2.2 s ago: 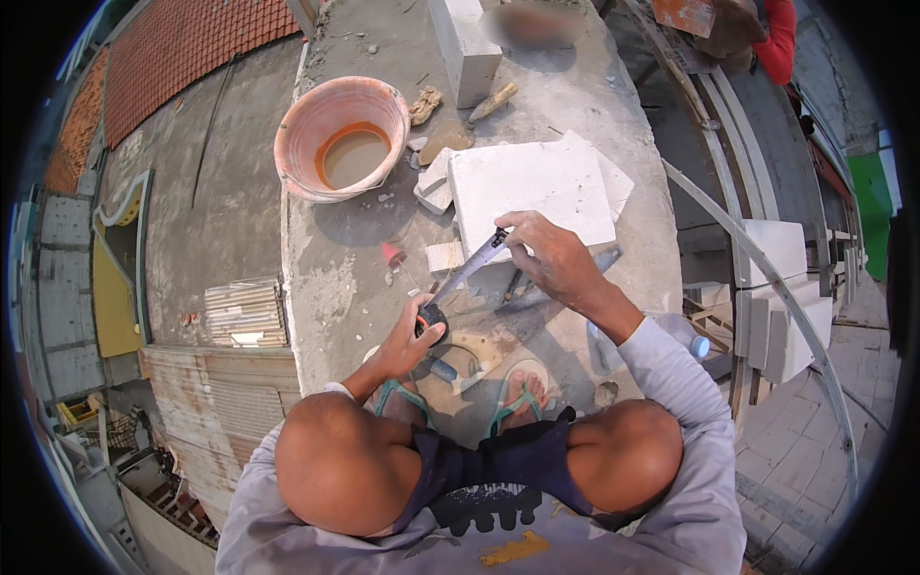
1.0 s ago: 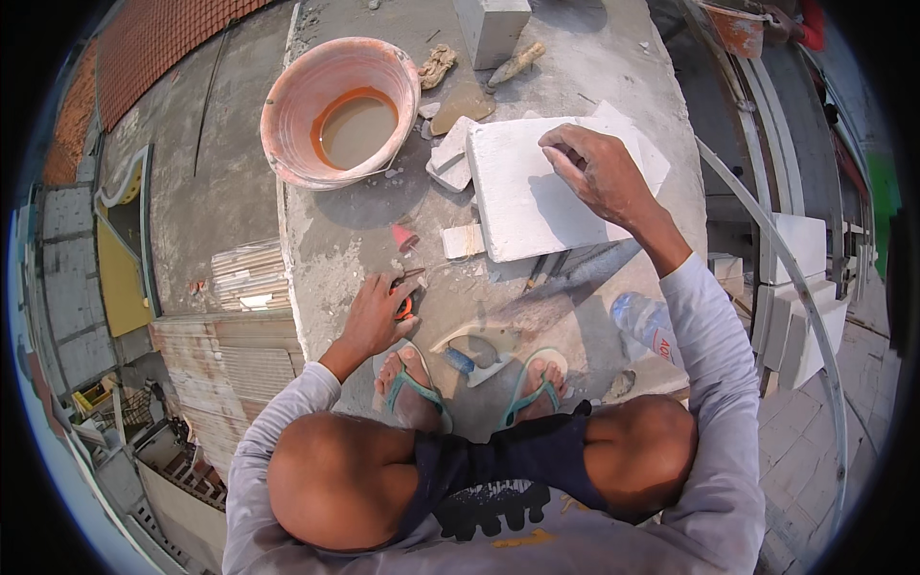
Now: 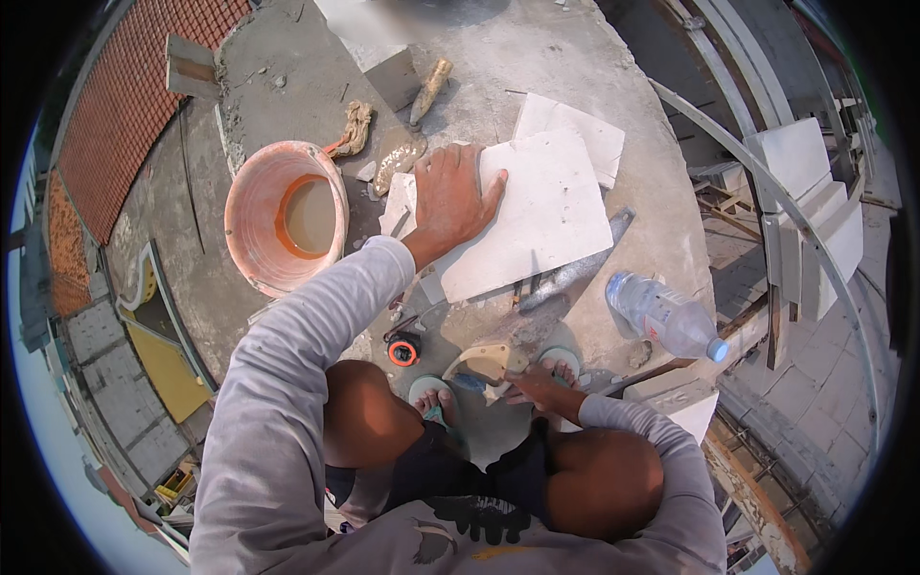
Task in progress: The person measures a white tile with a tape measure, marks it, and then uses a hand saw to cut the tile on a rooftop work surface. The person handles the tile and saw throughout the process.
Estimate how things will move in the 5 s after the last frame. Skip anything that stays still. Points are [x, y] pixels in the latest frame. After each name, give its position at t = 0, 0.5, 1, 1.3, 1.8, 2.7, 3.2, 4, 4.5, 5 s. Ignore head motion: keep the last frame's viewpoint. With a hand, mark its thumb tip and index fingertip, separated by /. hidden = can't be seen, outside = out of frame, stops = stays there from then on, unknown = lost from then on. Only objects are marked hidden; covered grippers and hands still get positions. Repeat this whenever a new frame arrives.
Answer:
hand saw with cream handle: [539, 312] [597, 316] [690, 386] [649, 337] [599, 263] [588, 282] [594, 299] [594, 327] [586, 282] [580, 286]
large white tile block: [515, 216] [509, 217] [517, 212] [510, 208] [484, 204] [509, 199] stops
left hand: [500, 176]/[476, 147] [504, 178]/[482, 148] [499, 171]/[479, 146] [496, 164]/[483, 136] [504, 143]/[483, 127] [522, 135]/[486, 124] [521, 134]/[487, 123] stops
right hand: [502, 373]/[504, 376] [577, 394]/[572, 391] [677, 471]/[672, 458] [640, 428]/[646, 424] [632, 347]/[617, 336] [597, 375]/[606, 357] [605, 386]/[617, 351] [604, 420]/[615, 385] [596, 379]/[605, 344] [595, 381]/[602, 350]

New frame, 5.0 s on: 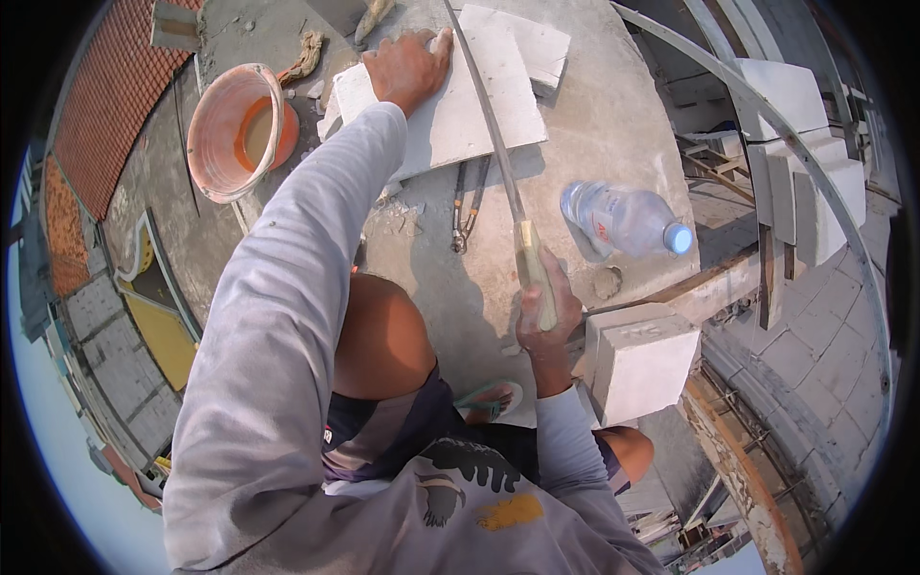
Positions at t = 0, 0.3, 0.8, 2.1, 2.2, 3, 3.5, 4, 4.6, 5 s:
hand saw with cream handle: [506, 170] [504, 154] [507, 187] [519, 229] [515, 209] [508, 213] [504, 159] [500, 168] [506, 237] [507, 241]
right hand: [533, 287]/[545, 253] [526, 273]/[534, 241] [526, 305]/[540, 272] [536, 342]/[551, 305] [539, 343]/[553, 306] [527, 355]/[538, 320] [520, 287]/[532, 251] [513, 284]/[529, 247] [517, 377]/[532, 344] [516, 378]/[530, 348]

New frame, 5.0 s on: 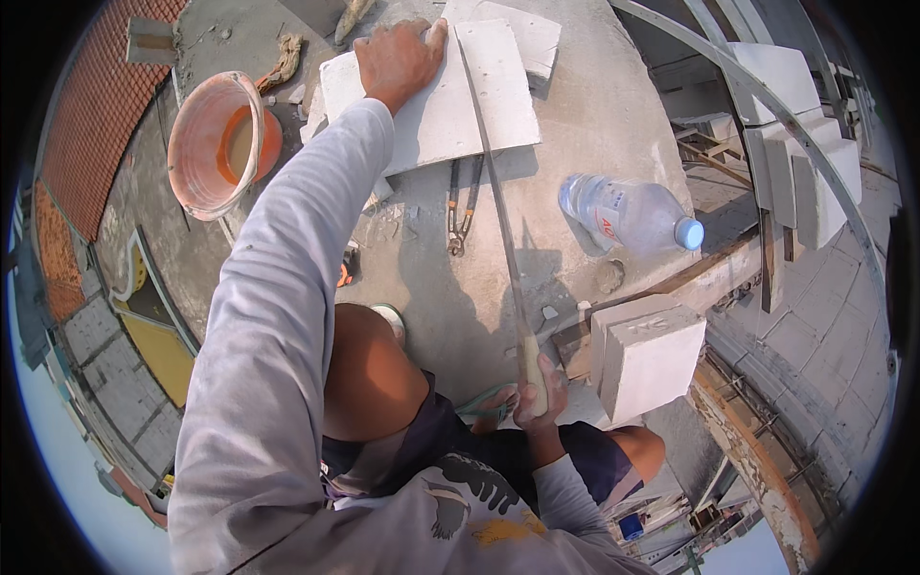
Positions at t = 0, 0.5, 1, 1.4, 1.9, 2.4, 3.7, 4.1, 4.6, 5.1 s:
hand saw with cream handle: [507, 241] [501, 168] [495, 149] [521, 184] [528, 193] [522, 215] [503, 158] [506, 228] [504, 140] [509, 134]
large white tile block: [433, 95] [437, 93] [436, 91] [445, 80] [435, 69] [447, 72] [447, 77] [442, 77] [450, 73] [450, 74]
left hand: [444, 28]/[423, 25] [447, 25]/[429, 25] [446, 23]/[429, 21] [445, 14]/[424, 17] [446, 3]/[428, 7] [462, 3]/[444, 2] [467, 9]/[450, 12] [463, 8]/[445, 8] [468, 5]/[451, 7] [463, 6]/[445, 11]
right hand: [524, 383]/[537, 351] [525, 306]/[544, 266] [519, 269]/[532, 231] [517, 306]/[535, 272] [547, 330]/[567, 291] [530, 352]/[550, 312] [498, 360]/[502, 340] [513, 350]/[538, 307] [509, 271]/[538, 229] [513, 269]/[539, 228]

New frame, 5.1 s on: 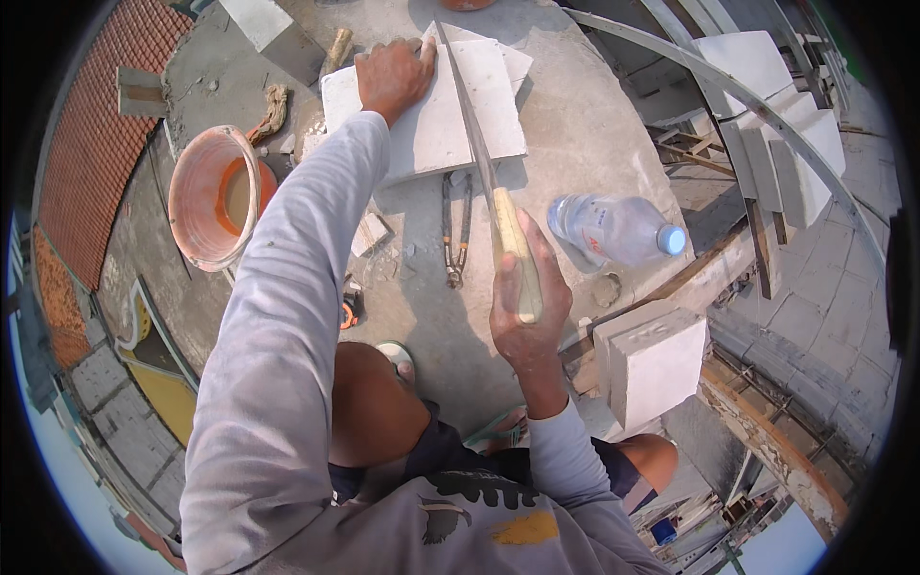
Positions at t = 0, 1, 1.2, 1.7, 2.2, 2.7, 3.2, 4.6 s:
hand saw with cream handle: [486, 170] [504, 276] [485, 164] [480, 187] [492, 263] [495, 278] [497, 253] [497, 194]
right hand: [505, 297]/[525, 255] [521, 399]/[535, 363] [505, 287]/[525, 248] [504, 324]/[517, 286] [517, 390]/[528, 354] [511, 397]/[529, 362] [517, 380]/[528, 349] [534, 329]/[544, 272]

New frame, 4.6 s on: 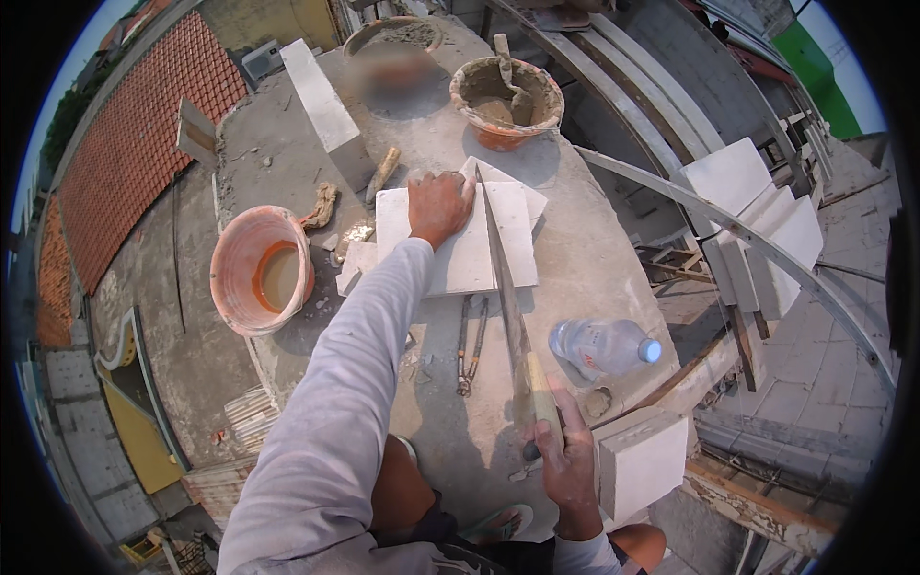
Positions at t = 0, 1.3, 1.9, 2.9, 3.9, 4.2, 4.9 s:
hand saw with cream handle: [515, 316] [506, 366] [501, 328] [499, 328] [502, 372] [497, 370] [495, 310]
right hand: [538, 422]/[547, 379] [517, 461]/[524, 434] [511, 436]/[517, 408] [511, 440]/[520, 411] [509, 468]/[517, 443] [506, 464]/[516, 438] [502, 422]/[509, 395]

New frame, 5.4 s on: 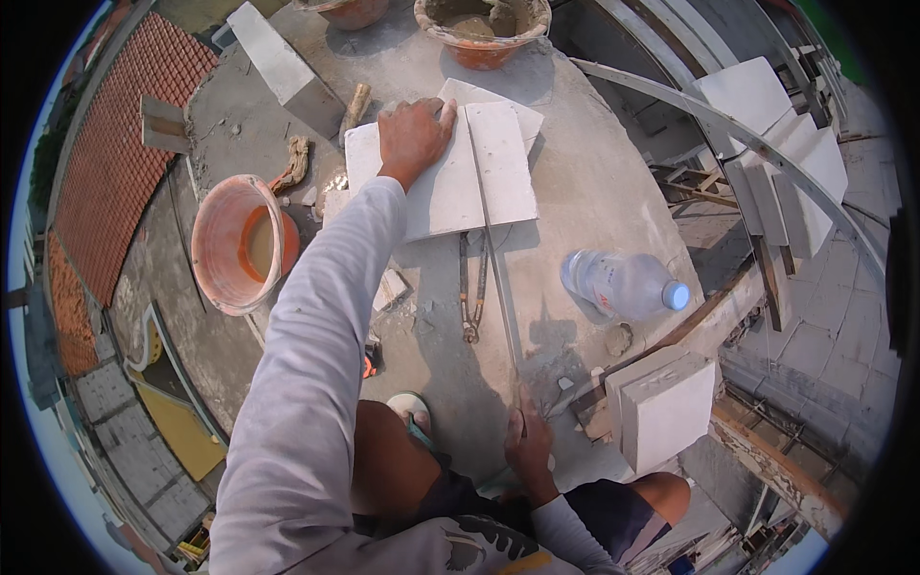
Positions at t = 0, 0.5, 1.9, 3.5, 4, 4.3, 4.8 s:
hand saw with cream handle: [503, 305] [508, 322] [489, 232] [504, 265] [515, 278] [492, 223] [509, 275]
right hand: [516, 409]/[526, 382] [516, 425]/[524, 400] [500, 352]/[508, 322] [505, 383]/[513, 355] [536, 379]/[546, 348] [522, 340]/[527, 304] [529, 398]/[539, 358]

